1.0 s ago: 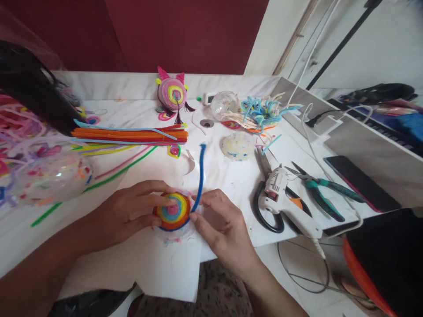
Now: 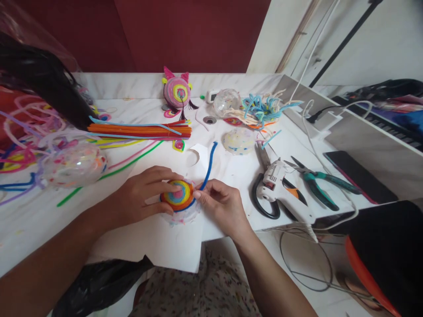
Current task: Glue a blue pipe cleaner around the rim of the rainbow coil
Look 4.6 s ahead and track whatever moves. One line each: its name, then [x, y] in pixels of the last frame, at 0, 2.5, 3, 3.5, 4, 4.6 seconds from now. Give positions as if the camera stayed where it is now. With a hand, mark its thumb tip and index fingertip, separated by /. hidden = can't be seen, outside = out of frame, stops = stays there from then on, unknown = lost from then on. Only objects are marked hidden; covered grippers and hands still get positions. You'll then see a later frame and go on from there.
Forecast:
blue pipe cleaner: [206, 180] hidden hidden [185, 164] [182, 165] [180, 165]
white hot glue gun: [280, 188] [276, 179] [281, 178] [344, 220] [249, 218] [246, 217]
right hand: [187, 190]/[203, 201] [292, 200]/[275, 180] [290, 202]/[272, 178] [318, 245]/[313, 229] [255, 241]/[232, 219] [252, 238]/[226, 236]

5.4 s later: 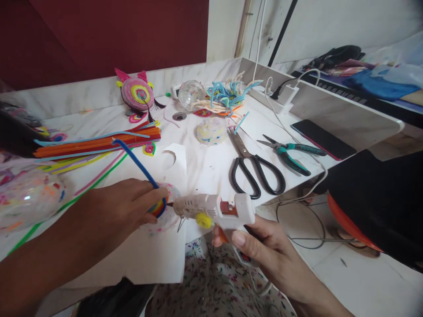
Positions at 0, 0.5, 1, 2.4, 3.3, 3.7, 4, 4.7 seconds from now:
white hot glue gun: [217, 210] [217, 201] [213, 190] [216, 194] [219, 201] stops
right hand: [226, 229]/[214, 241] [230, 216]/[217, 237] [222, 203]/[213, 221] [224, 209]/[221, 227] [229, 218]/[221, 236] [227, 221]/[217, 236] stops

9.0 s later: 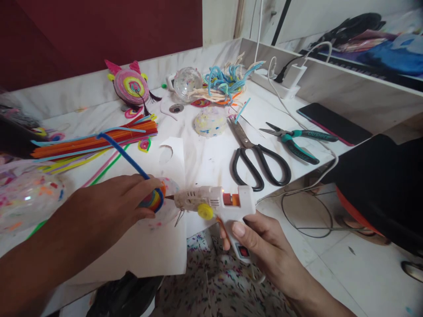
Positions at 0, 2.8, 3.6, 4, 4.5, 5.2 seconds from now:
blue pipe cleaner: [132, 162] hidden [142, 164] [144, 165] [160, 160] [160, 167]
white hot glue gun: [220, 202] [246, 160] [254, 168] stops
right hand: [228, 220]/[217, 237] [257, 171]/[247, 157] [196, 193]/[187, 191] [161, 192]/[164, 195] [161, 183]/[169, 188] [157, 178]/[163, 180]

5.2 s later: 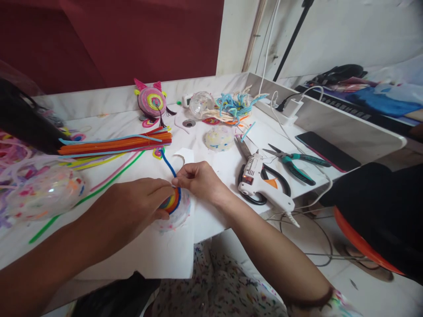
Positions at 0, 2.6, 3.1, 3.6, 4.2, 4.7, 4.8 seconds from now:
rainbow coil on clear plastic dome: [172, 203] [171, 201] [170, 202] [169, 202] [164, 201] [164, 206] [164, 207]
blue pipe cleaner: [174, 173] [176, 186] [177, 191] [177, 191] [176, 192] [177, 198] [178, 200]
white paper sheet: [153, 235] [153, 235] [153, 235] [153, 235] [151, 241] [155, 246] [153, 246]
right hand: [170, 183]/[176, 186] [169, 174]/[157, 170] [162, 177]/[148, 172] [170, 174]/[162, 177] [178, 223]/[170, 173] [173, 232]/[170, 181] [170, 235]/[172, 185]

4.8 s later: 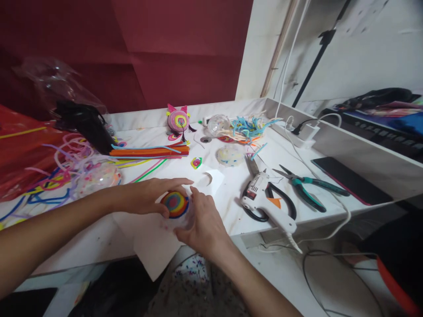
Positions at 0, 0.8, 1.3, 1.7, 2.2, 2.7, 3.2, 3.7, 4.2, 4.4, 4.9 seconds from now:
rainbow coil on clear plastic dome: [175, 206] [175, 209] [175, 210] [174, 209] [171, 209] [172, 209] [173, 210] [171, 211] [167, 214] [167, 213] [164, 209]
blue pipe cleaner: [187, 203] [186, 197] [185, 196] [187, 199] [184, 200] [184, 200] [183, 199] [183, 204] [181, 205] stops
white paper sheet: [163, 233] [167, 232] [168, 235] [166, 232] [170, 187] [172, 189] [172, 189] [172, 189] [172, 189] [172, 189] [174, 231]
left hand: [170, 213]/[191, 184] [173, 215]/[183, 189] [170, 219]/[175, 204] [170, 216]/[173, 204] [173, 218]/[176, 205] [171, 216]/[176, 204] [170, 218]/[174, 210] [171, 216]/[174, 207] [157, 223]/[151, 210] [157, 231]/[153, 216] [152, 222]/[154, 199]
right hand: [176, 231]/[184, 189] [181, 226]/[182, 202] [183, 222]/[181, 204] [182, 220]/[181, 207] [184, 217]/[179, 209] [189, 206]/[180, 205] [188, 204]/[179, 203] [189, 200]/[169, 200] [185, 202]/[165, 208] [185, 203]/[165, 206] [182, 206]/[167, 203]

